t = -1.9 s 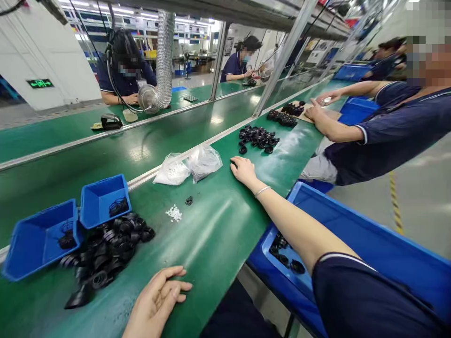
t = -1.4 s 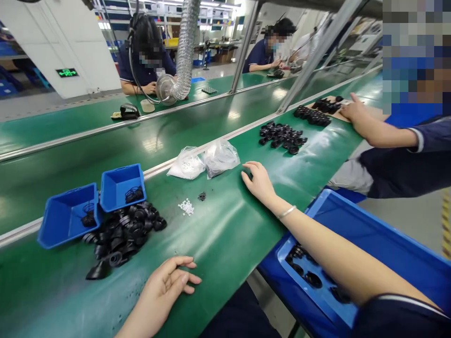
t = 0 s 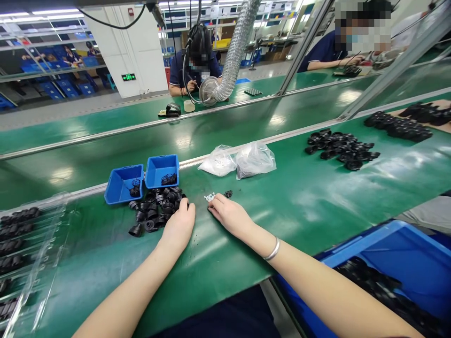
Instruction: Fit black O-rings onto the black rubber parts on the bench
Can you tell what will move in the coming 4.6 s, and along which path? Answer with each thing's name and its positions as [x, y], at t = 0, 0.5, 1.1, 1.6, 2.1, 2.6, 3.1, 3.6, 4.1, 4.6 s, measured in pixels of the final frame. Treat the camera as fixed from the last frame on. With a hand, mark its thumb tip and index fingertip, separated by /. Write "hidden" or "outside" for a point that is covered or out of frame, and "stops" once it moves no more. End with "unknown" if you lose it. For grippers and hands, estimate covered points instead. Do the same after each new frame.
black rubber part: [187, 204] [192, 240] [183, 235] [186, 233] [192, 235] stops
left hand: [192, 213]/[195, 208] [198, 245]/[199, 232] [196, 235]/[197, 231] [197, 236]/[199, 224] [199, 244]/[198, 224] [192, 245]/[196, 224] [190, 246]/[198, 223] [198, 241]/[197, 224] [200, 242]/[198, 226] [198, 245]/[199, 226]
right hand: [210, 207]/[211, 208] [211, 212]/[212, 213] [212, 210]/[215, 215] [213, 210]/[216, 216] [199, 231]/[198, 234] [195, 239]/[196, 241] [194, 240]/[193, 242] [242, 189]/[242, 186] [235, 191]/[236, 196] [197, 238]/[197, 240]

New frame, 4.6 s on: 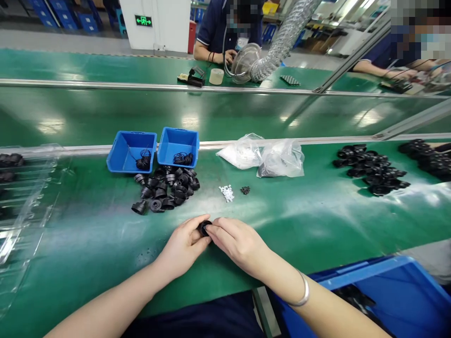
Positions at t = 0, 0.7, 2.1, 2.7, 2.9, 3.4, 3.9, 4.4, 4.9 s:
black rubber part: [204, 228] [203, 225] [204, 227] [205, 232] [206, 238] [273, 210] hidden hidden hidden
black rubber part: hidden hidden hidden hidden hidden hidden [173, 205] [174, 212] [204, 240]
left hand: [209, 238]/[211, 217] [209, 238]/[209, 216] [214, 237]/[214, 216] [214, 229]/[217, 222] [210, 231]/[207, 216] [185, 213]/[177, 210] [175, 206]/[172, 195] [184, 215]/[175, 205] [216, 235]/[215, 236]
right hand: [211, 232]/[209, 233] [214, 241]/[200, 225] [222, 233]/[211, 216] [224, 231]/[214, 213] [214, 245]/[202, 228] [268, 210]/[273, 203] [288, 191]/[292, 179] [240, 194]/[239, 200] [237, 195]/[235, 199]

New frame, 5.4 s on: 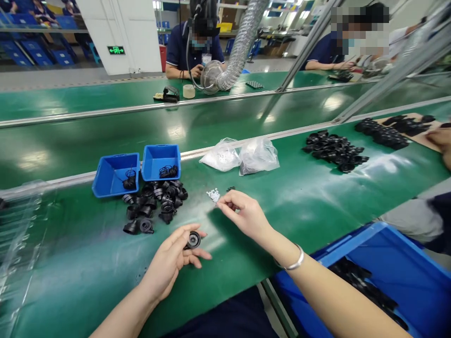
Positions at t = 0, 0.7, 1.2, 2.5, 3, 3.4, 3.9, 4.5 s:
black rubber part: [192, 240] [193, 240] [194, 238] [195, 239] [193, 239] [190, 236] [191, 237] [185, 232]
left hand: [192, 231]/[200, 227] [196, 250]/[199, 231] [201, 243]/[201, 232] [206, 247]/[202, 232] [203, 248]/[201, 232] [200, 244]/[197, 228] [199, 246]/[197, 229] [188, 238]/[201, 221]
right hand: [219, 204]/[219, 209] [198, 245]/[196, 246] [228, 203]/[226, 206] [205, 230]/[204, 233] [203, 243]/[194, 241] [206, 248]/[189, 238] [204, 244]/[188, 237] [204, 235]/[191, 229]

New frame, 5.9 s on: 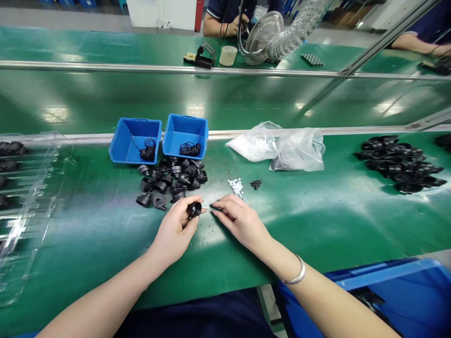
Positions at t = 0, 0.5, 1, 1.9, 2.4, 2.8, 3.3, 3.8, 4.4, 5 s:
black rubber part: [194, 209] [198, 214] [200, 218] [198, 213] [198, 213] [200, 216] [200, 214] [201, 221] [207, 228] [319, 190]
left hand: [199, 217]/[201, 200] [206, 222]/[205, 206] [207, 228]/[210, 210] [203, 222]/[205, 204] [203, 221]/[205, 204] [204, 224]/[206, 207] [206, 216]/[209, 205] [210, 217]/[210, 210] [204, 225]/[209, 205] [173, 206]/[167, 195]
right hand: [216, 211]/[211, 207] [214, 212]/[212, 214] [209, 219]/[202, 218] [209, 230]/[197, 211] [209, 230]/[197, 211] [208, 234]/[198, 219] [220, 223]/[213, 203] [219, 223]/[211, 207] [206, 233]/[200, 216] [318, 193]/[319, 187]

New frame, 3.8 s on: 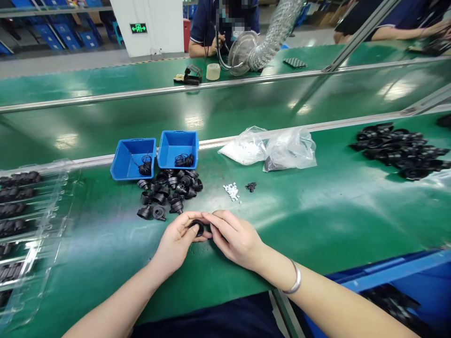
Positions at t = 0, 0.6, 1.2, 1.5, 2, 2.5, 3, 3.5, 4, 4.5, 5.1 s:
black rubber part: [197, 228] [204, 235] [314, 188] hidden hidden hidden hidden hidden hidden hidden hidden
black rubber part: [159, 212] [159, 212] [160, 212] [161, 212] [189, 226] [208, 239] [205, 236] [205, 234] [204, 232] [207, 232] [211, 237]
left hand: [205, 224]/[205, 217] [201, 231]/[205, 212] [172, 217]/[166, 206] [171, 216]/[170, 210] [191, 223]/[194, 218] [220, 246]/[215, 233] [212, 245]/[215, 228] [208, 242]/[213, 224] [204, 241]/[210, 219] [209, 237]/[212, 221] [219, 243]/[218, 227]
right hand: [216, 229]/[204, 213] [204, 239]/[196, 223] [312, 191]/[314, 184] [309, 185]/[321, 171] [245, 201]/[247, 205] [246, 203]/[244, 208] [214, 238]/[212, 243] [210, 234]/[210, 237] [207, 231]/[208, 236] [247, 201]/[245, 206] [252, 195]/[252, 199]

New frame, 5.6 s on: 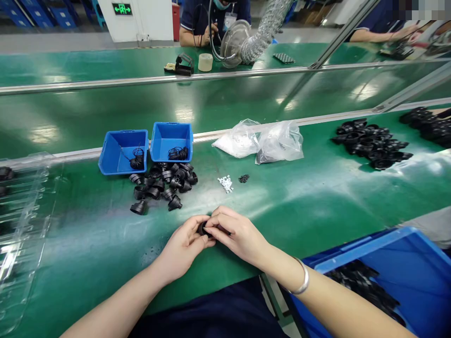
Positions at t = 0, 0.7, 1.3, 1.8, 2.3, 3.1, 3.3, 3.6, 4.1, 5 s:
black rubber part: [204, 228] [199, 222] [197, 223] [200, 221] [203, 229] [310, 179] [369, 153] hidden hidden hidden
black rubber part: [139, 207] [139, 207] [139, 207] [139, 207] [139, 207] [139, 205] [140, 207] [141, 209] [194, 241] [202, 229]
left hand: [215, 235]/[216, 221] [207, 229]/[208, 216] [208, 231]/[208, 217] [203, 224]/[209, 213] [209, 224]/[210, 220] [160, 207]/[155, 198] unknown
right hand: [210, 227]/[208, 231] [214, 237]/[201, 223] [212, 239]/[200, 226] [223, 229]/[213, 213] [222, 229]/[211, 216] [297, 182]/[304, 174] [311, 176]/[328, 163] [248, 186]/[246, 187] [235, 185]/[235, 190] [208, 234]/[205, 234]

